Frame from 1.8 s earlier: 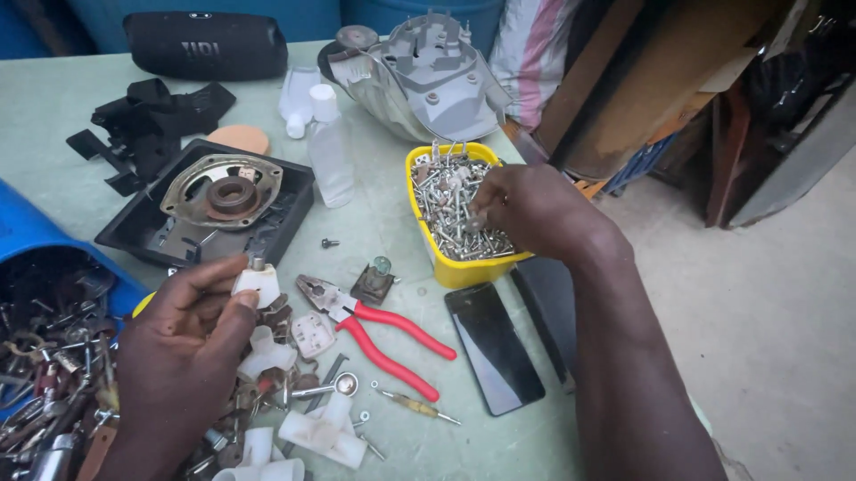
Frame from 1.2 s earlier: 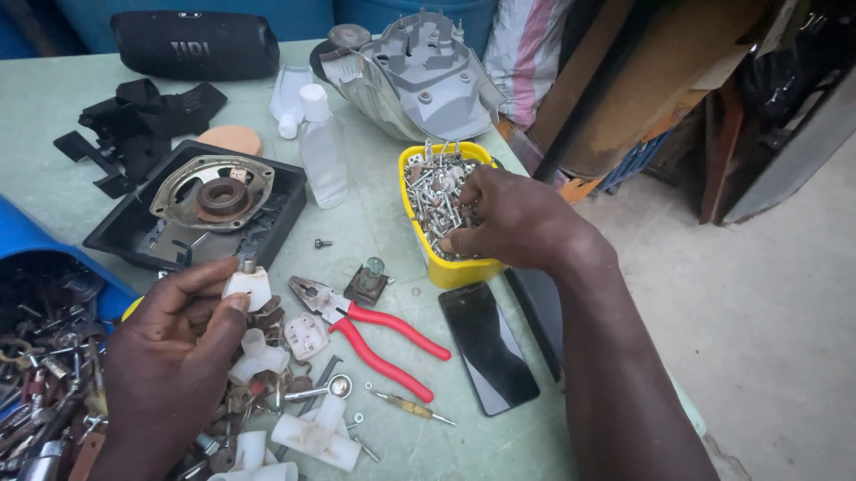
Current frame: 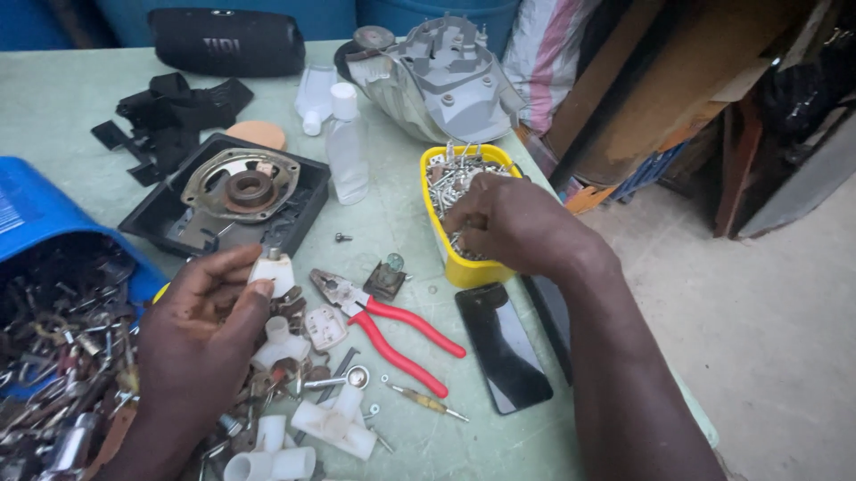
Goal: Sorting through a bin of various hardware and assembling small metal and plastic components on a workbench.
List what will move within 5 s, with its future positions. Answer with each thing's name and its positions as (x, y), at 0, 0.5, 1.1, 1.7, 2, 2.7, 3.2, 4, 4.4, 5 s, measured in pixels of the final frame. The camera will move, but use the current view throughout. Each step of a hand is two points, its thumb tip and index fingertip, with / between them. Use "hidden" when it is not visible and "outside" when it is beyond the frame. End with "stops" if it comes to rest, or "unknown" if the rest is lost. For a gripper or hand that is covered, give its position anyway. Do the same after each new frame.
silver screw: hidden hidden (306, 271) (290, 278) (289, 277) (285, 276) (284, 280) (286, 286) (281, 283) (275, 284)
left hand: (263, 283)/(256, 250) (271, 280)/(252, 243) (282, 286)/(267, 251) (265, 287)/(239, 248) (268, 286)/(238, 246) (272, 283)/(243, 249) (267, 280)/(246, 252) (265, 284)/(255, 264) (264, 285)/(247, 268) (260, 285)/(236, 260)
right hand: (467, 239)/(447, 231) (440, 227)/(426, 200) (322, 280)/(315, 256) (300, 297)/(306, 279) (301, 286)/(310, 275) (295, 277)/(314, 286) (293, 297)/(309, 301) (301, 291)/(310, 329) (299, 283)/(294, 329) (285, 304)/(291, 294)

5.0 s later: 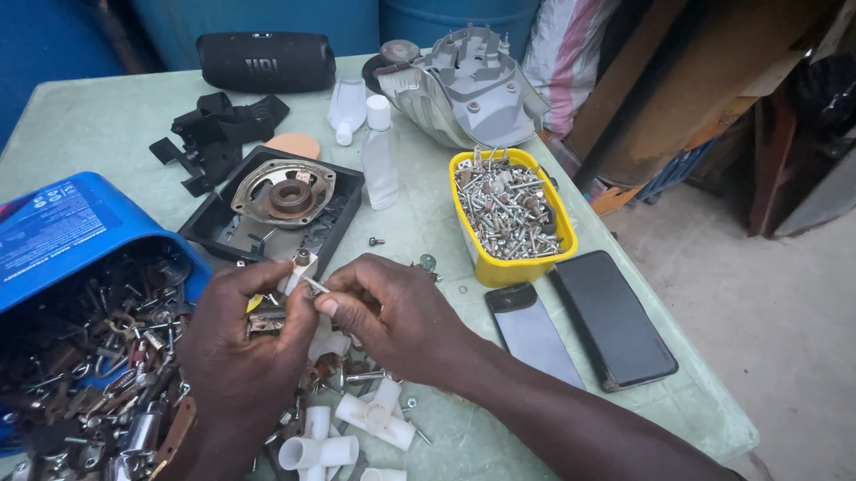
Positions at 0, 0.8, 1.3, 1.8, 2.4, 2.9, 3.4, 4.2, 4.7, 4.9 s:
left hand: (302, 288)/(281, 264) (307, 285)/(294, 276) (313, 289)/(294, 271) (319, 295)/(309, 289) (314, 292)/(293, 268) (312, 290)/(290, 265) (300, 290)/(280, 261) (302, 291)/(282, 266) stops
right hand: (327, 304)/(331, 295) (329, 292)/(343, 312) (336, 292)/(339, 297) (338, 288)/(337, 316) (339, 297)/(344, 297) (338, 301)/(350, 306) (516, 232)/(535, 234) (531, 231)/(529, 236) (510, 244)/(515, 246) (504, 253)/(511, 250)

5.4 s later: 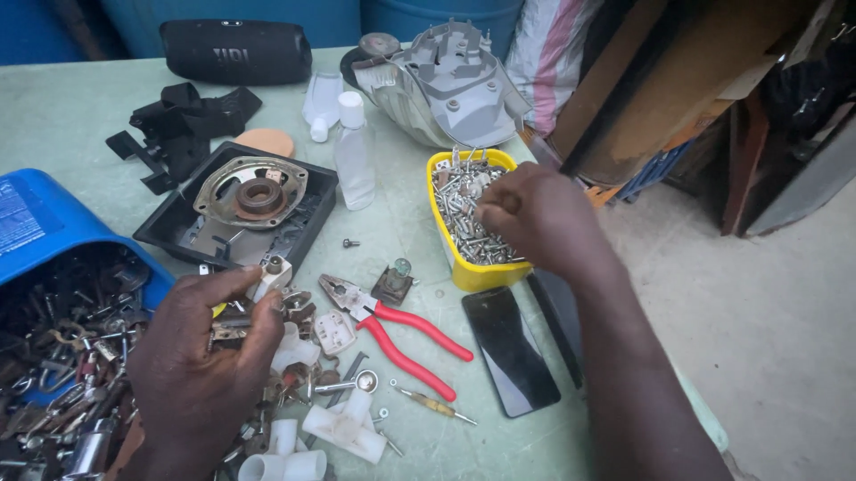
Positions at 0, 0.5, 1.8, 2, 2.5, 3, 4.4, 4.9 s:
white plastic block with metal stud: (272, 277) (271, 279) (268, 280) (267, 280) (267, 280) (268, 279) (296, 292) (297, 282)
long silver screw with wide head: hidden hidden (498, 184) (499, 181) (499, 177) (500, 175) (329, 289) (336, 289)
left hand: (268, 294)/(248, 271) (270, 294)/(252, 273) (270, 298)/(251, 274) (269, 297)/(249, 273) (268, 296)/(248, 273) (269, 298)/(249, 273) (290, 310)/(299, 272) (293, 299)/(280, 264)
right hand: (484, 205)/(484, 207) (482, 221)/(486, 220) (502, 195)/(500, 174) (501, 198)/(499, 171) (503, 195)/(499, 171) (503, 196)/(486, 172) (338, 300)/(342, 291) (344, 300)/(347, 293)

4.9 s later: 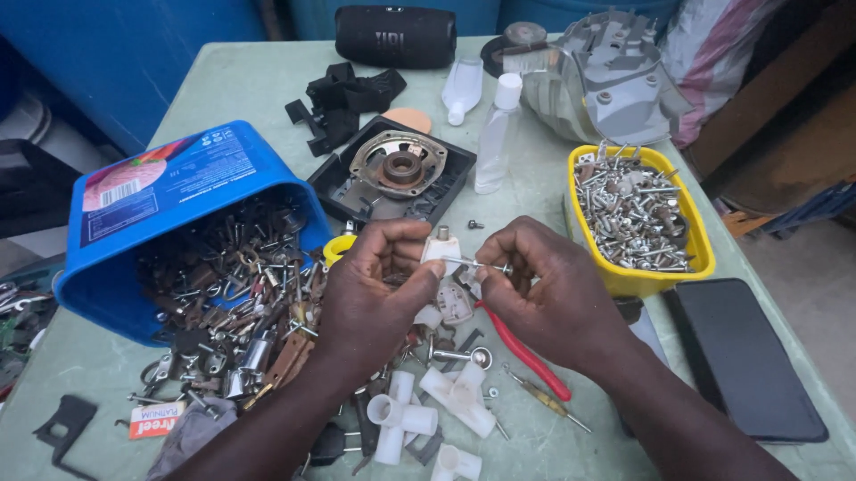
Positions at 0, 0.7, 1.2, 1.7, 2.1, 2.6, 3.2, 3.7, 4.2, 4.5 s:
white plastic block with metal stud: (441, 251) (433, 247) (427, 245) (418, 240) (414, 241) (409, 236) (421, 246) (418, 244) stops
long silver screw with wide head: (476, 265) (469, 269) (458, 265) (447, 260) (441, 260) (430, 250) (439, 261) (435, 256) (445, 255) (450, 250)
left hand: (436, 266)/(428, 232) (431, 262)/(421, 230) (430, 261)/(421, 231) (422, 257)/(415, 234) (414, 255)/(417, 235) (409, 246)/(411, 225) (422, 258)/(423, 238) (419, 254)/(416, 230) (416, 257)/(417, 233) (411, 256)/(415, 238)
right hand: (482, 276)/(486, 270) (474, 281)/(482, 279) (468, 285)/(477, 270) (459, 279)/(470, 267) (463, 273)/(452, 272) (440, 273)/(447, 262) (459, 264)/(441, 292) (447, 269)/(449, 266) (462, 265)/(461, 267) (462, 264)/(469, 259)

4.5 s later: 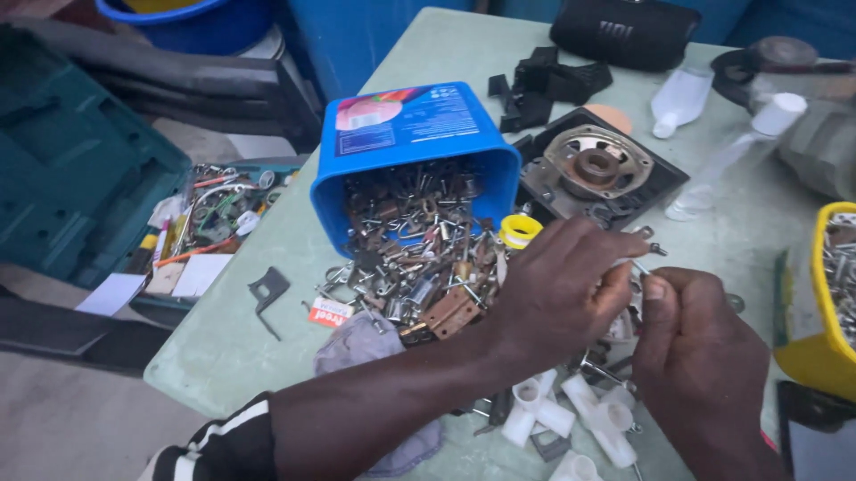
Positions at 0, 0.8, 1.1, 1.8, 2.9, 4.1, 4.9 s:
long silver screw with wide head: (642, 269) (649, 272) (642, 273) (649, 288) (653, 280) (668, 274) (664, 283)
left hand: (619, 260)/(642, 244) (618, 261)/(645, 227) (626, 264)/(645, 232) (624, 265)/(642, 231) (618, 258)/(613, 215) (636, 271)/(628, 246) (625, 264)/(609, 244)
right hand: (656, 287)/(659, 284) (656, 289)/(667, 276) (650, 290)/(653, 290) (642, 297)/(648, 279) (656, 291)/(653, 284) (686, 282)/(665, 258) (671, 297)/(672, 283)

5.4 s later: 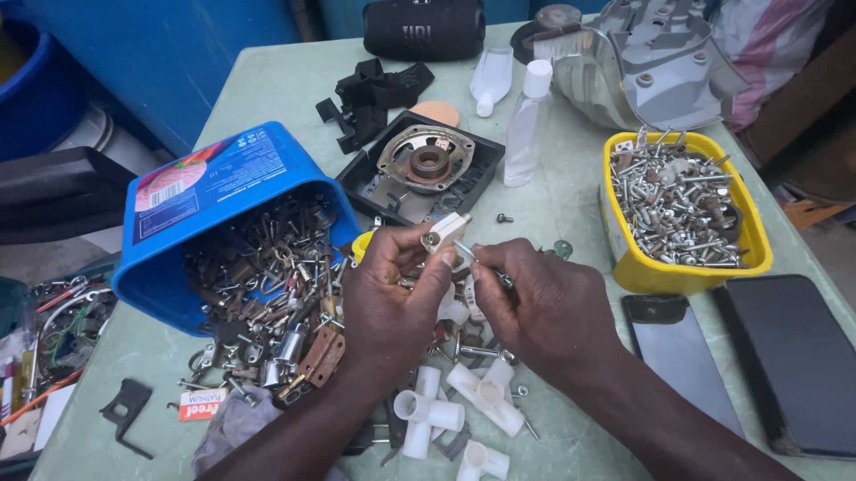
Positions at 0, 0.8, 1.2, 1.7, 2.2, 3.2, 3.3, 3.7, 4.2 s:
white plastic block with metal stud: (445, 231) (443, 234) (444, 237) (436, 239) (436, 243) (437, 246) (431, 241) (405, 235) (413, 250)
long silver screw with wide head: (475, 258) (462, 252) (462, 257) (459, 258) (453, 260) (455, 262) (454, 259) (459, 261) (728, 207)
left hand: (448, 257)/(432, 235) (444, 258)/(428, 239) (442, 255)/(431, 237) (437, 257)/(422, 237) (435, 257)/(422, 240) (440, 262)/(422, 238) (429, 263)/(416, 233) (410, 253)/(384, 227) (415, 271)/(390, 241)
right hand: (482, 263)/(484, 257) (480, 264)/(478, 261) (485, 264)/(464, 269) (465, 273)/(461, 267) (465, 275)/(456, 283) (469, 277)/(462, 285) (471, 274)/(460, 269) (482, 271)/(472, 258) (703, 229)/(710, 217)

